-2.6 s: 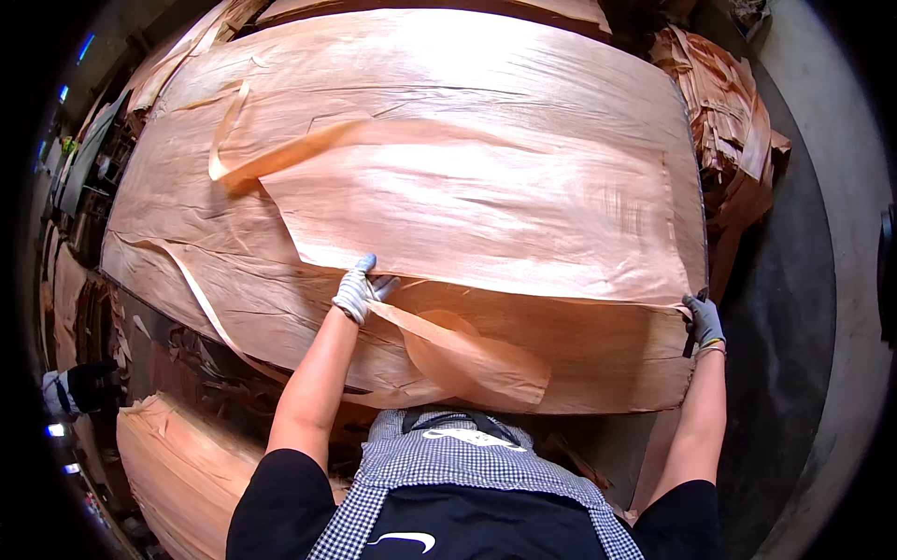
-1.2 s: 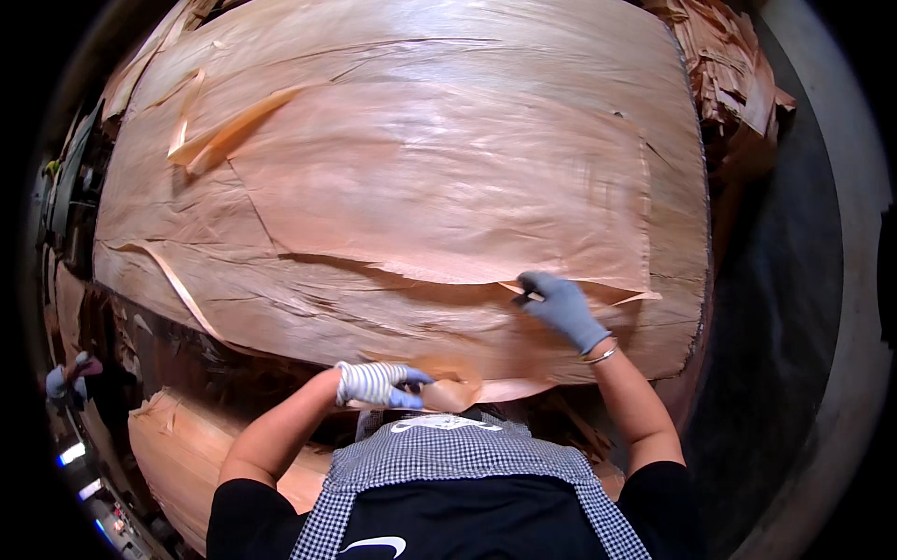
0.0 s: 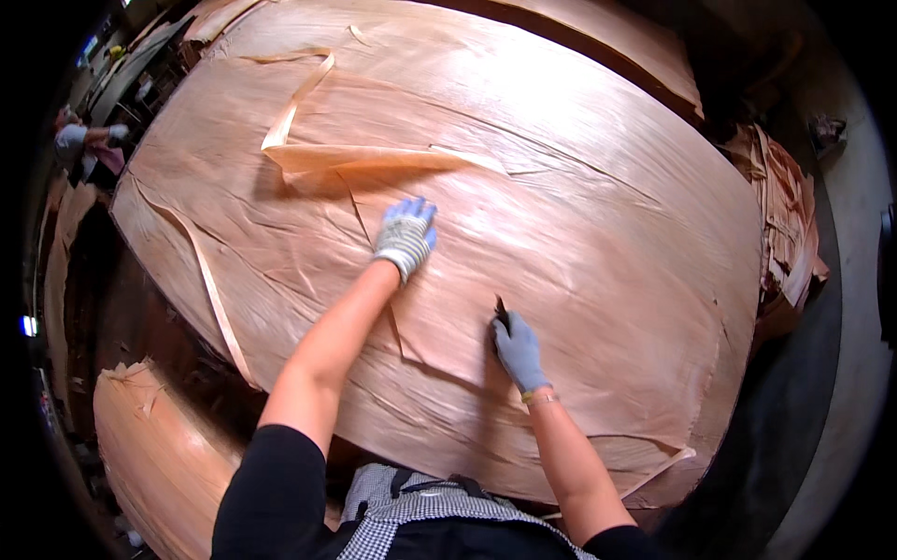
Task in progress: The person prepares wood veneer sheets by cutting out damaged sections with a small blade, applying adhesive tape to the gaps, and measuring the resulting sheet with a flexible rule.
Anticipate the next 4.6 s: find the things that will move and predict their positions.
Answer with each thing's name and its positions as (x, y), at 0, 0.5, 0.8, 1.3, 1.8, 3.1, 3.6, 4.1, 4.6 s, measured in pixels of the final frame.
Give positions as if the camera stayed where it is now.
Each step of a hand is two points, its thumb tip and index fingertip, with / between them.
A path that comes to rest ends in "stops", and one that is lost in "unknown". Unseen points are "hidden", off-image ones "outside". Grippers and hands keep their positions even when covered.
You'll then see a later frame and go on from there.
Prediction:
small black knife: (502, 314) (503, 309) (366, 155) (404, 236) hidden (635, 337) (576, 265) (387, 156) (578, 224)
wide pinkish veneer sheet: (526, 301) (526, 301) (526, 301) (526, 301) (526, 301) (503, 301) (521, 319) stops
long folded veneer strip: (280, 151) (280, 151) (280, 151) (280, 151) (280, 151) (296, 146) (253, 136) stops
left hand: (428, 226)/(429, 204) (346, 144)/(343, 127) (350, 140)/(348, 121) (387, 161)/(386, 141) (477, 291)/(475, 260) (545, 342)/(540, 319) (361, 162)/(360, 145) (362, 173)/(360, 140) (526, 225)/(532, 201)
right hand: (498, 319)/(503, 320) (495, 313)/(501, 309) (367, 164)/(379, 165) (416, 248)/(420, 245) (462, 341)/(466, 338) (636, 342)/(636, 332) (578, 275)/(584, 270) (400, 158)/(403, 163) (584, 231)/(591, 234)

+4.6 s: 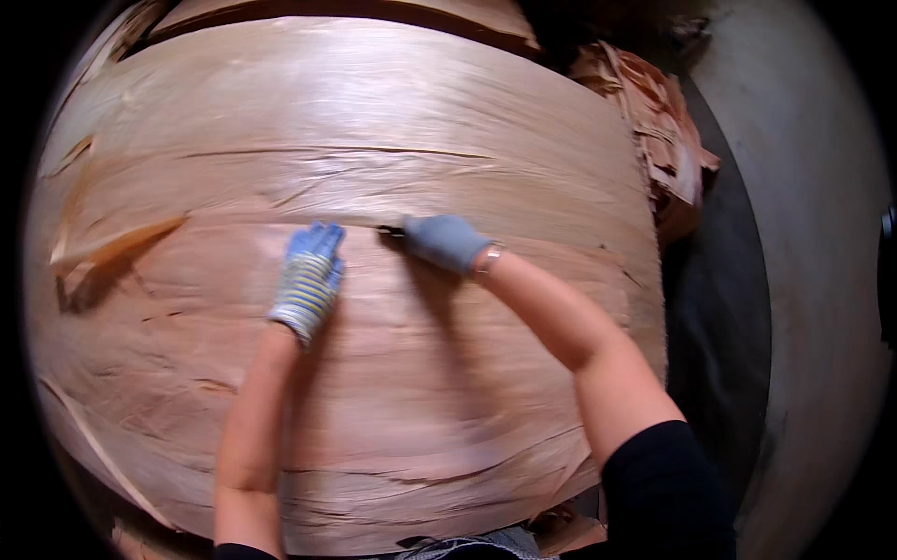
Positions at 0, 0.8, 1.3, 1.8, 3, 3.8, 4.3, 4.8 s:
small black knife: (392, 231) (595, 311) (608, 377) (620, 247) (520, 356) (566, 434) (573, 444) (637, 403)
long folded veneer strip: (66, 263) (66, 263) (66, 263) (66, 263) (117, 406) (101, 368) (99, 425) hidden
narrow pale veneer strip: (98, 451) (98, 451) (98, 451) (98, 451) (98, 451) (79, 426) (77, 446) hidden
left hand: (328, 260)/(326, 226) (556, 292)/(555, 260) (603, 347)/(607, 319) (610, 350)/(613, 323) unknown
right hand: (402, 238)/(415, 236) (605, 319)/(604, 314) (615, 388)/(616, 388) (612, 263)/(616, 249) (520, 361)/(521, 357) (572, 437)/(570, 430) (577, 447)/(576, 438) (623, 405)/(625, 411)

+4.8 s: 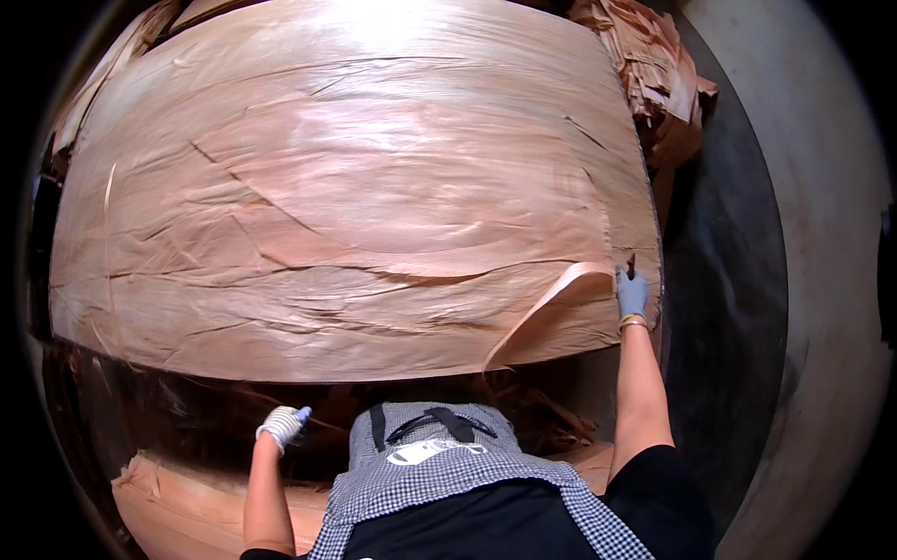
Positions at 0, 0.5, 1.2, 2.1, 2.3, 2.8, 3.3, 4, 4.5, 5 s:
small black knife: (631, 266) (639, 275) (674, 336) (738, 336) (749, 348) (759, 262) (741, 206) (628, 135) (562, 107) (567, 118)
long curling veneer strip: (540, 287) (540, 287) (556, 313) (688, 314) (719, 263) (779, 229) (744, 197) (608, 152) (556, 123) (542, 122)
left hand: (311, 412)/(306, 428) (407, 362)/(409, 364) (531, 376)/(531, 372) (694, 300)/(696, 282) (740, 272)/(735, 256) (793, 229)/(790, 214) (786, 189)/(786, 172) (589, 144)/(581, 141) (540, 123)/(524, 112) (540, 120)/(533, 117)
right hand: (616, 266)/(621, 277) (623, 282)/(630, 269) (668, 327)/(672, 321) (734, 335)/(733, 331) (746, 350)/(743, 342) (752, 265)/(750, 256) (742, 226)/(735, 213) (633, 138)/(628, 136) (568, 108)/(563, 106) (576, 124)/(573, 122)

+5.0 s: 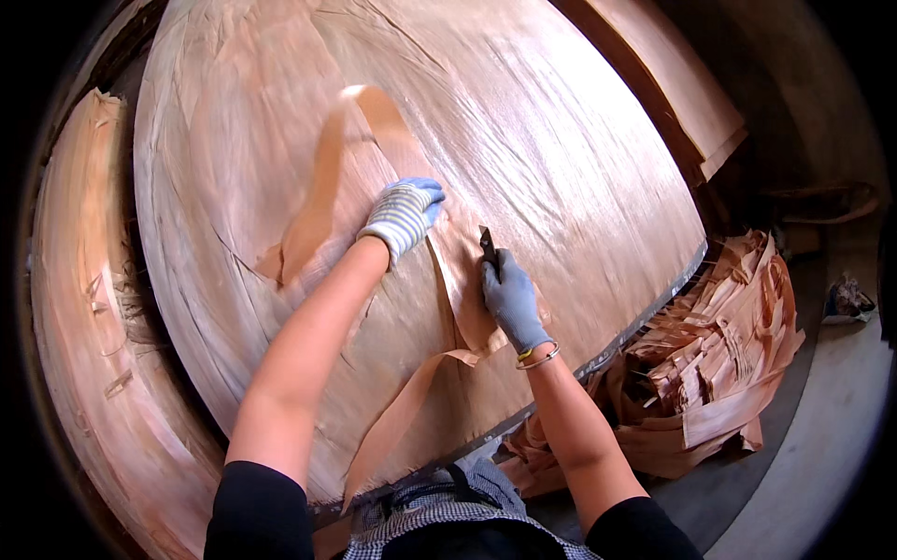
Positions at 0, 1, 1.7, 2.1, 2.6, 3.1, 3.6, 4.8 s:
small black knife: (488, 246) (503, 258) (524, 323) (538, 272) (495, 245) (494, 233) (601, 324) hidden
long curling veneer strip: (428, 203) (455, 242) (455, 242) (469, 253) (458, 252) (302, 354) hidden hidden
small leaf-shaped veneer patch: hidden hidden hidden (506, 269) (481, 283) (466, 243) (478, 253) (478, 253)
left hand: (437, 204)/(442, 195) (448, 228)/(436, 182) (447, 232)/(436, 183) (449, 227)/(459, 179) (445, 228)/(451, 196) (224, 412)/(218, 421) outside (490, 534)/(503, 521)
right hand: (488, 264)/(494, 262) (512, 273)/(521, 268) (527, 340)/(534, 336) (530, 292)/(538, 291) (491, 259)/(496, 248) (488, 246)/(489, 255) (589, 334)/(576, 322) (509, 535)/(492, 531)

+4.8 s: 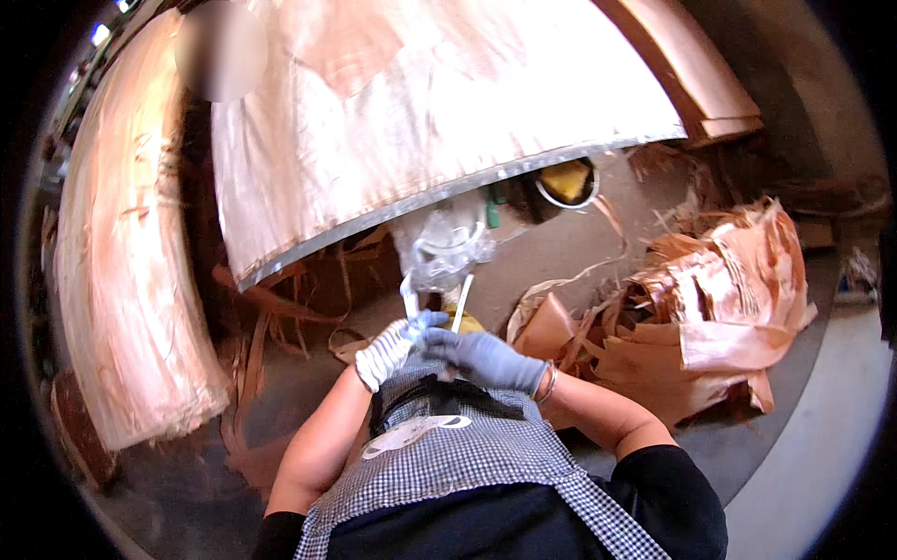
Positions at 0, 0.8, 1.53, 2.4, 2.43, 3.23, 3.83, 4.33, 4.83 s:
small black knife: hidden hidden (625, 252) (634, 232) (639, 227) (579, 200) (573, 197) (570, 198) (575, 164)
white adhesive tape strip: (460, 308) (512, 275) (603, 229) (609, 231) (615, 234) (589, 187) (478, 314) (429, 372) (486, 267)
left hand: (426, 323)/(448, 326) (479, 235)/(497, 238) (536, 222)/(532, 215) (604, 234)/(601, 237) (599, 227)/(596, 231) (552, 194)/(534, 194) (305, 536)/(299, 541) (320, 547)/(316, 553) (493, 317)/(476, 306)
right hand: (454, 364)/(433, 350) (543, 300)/(530, 275) (614, 231)/(607, 232) (631, 233)/(618, 224) (637, 229)/(625, 221) (577, 201)/(578, 190) (571, 203)/(572, 188) (565, 199)/(569, 191) (507, 318)/(481, 292)

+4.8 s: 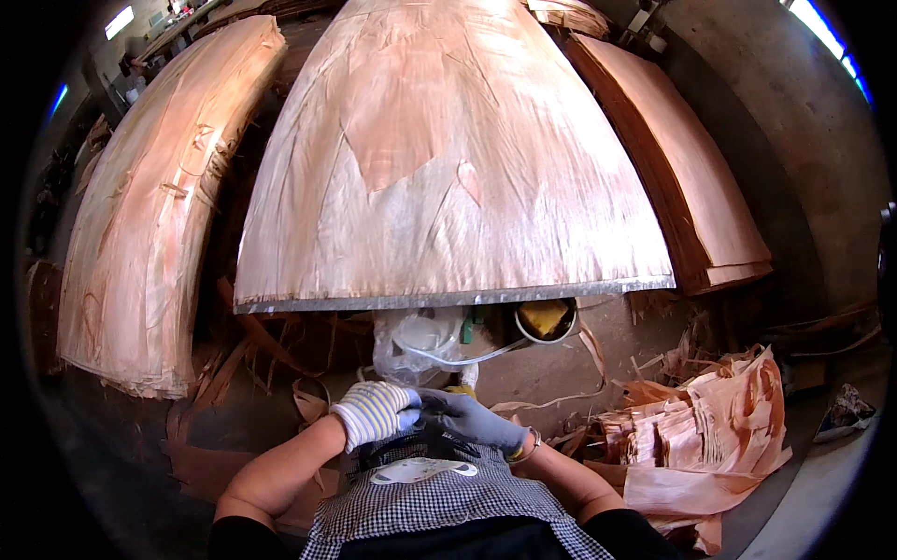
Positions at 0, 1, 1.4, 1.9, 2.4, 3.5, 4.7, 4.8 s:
small black knife: (547, 301) (566, 223) (478, 183) (495, 204) (505, 177) (456, 232) (401, 209) (386, 235)
white adhesive tape strip: (428, 375) (532, 251) (490, 244) (502, 260) (501, 249) (478, 275) (411, 253) (372, 243)
left hand: (421, 417)/(412, 404) (484, 260)/(482, 245) (440, 204)/(428, 182) (471, 212)/(464, 198) (469, 195)/(467, 182) (445, 252)/(440, 227) (377, 206)/(374, 193) (382, 220)/(386, 205)
right hand: (433, 422)/(417, 394) (556, 192)/(550, 194) (468, 191)/(475, 200) (491, 208)/(497, 212) (497, 182)/(498, 190) (455, 227)/(460, 232) (395, 219)/(391, 216) (379, 237)/(373, 235)

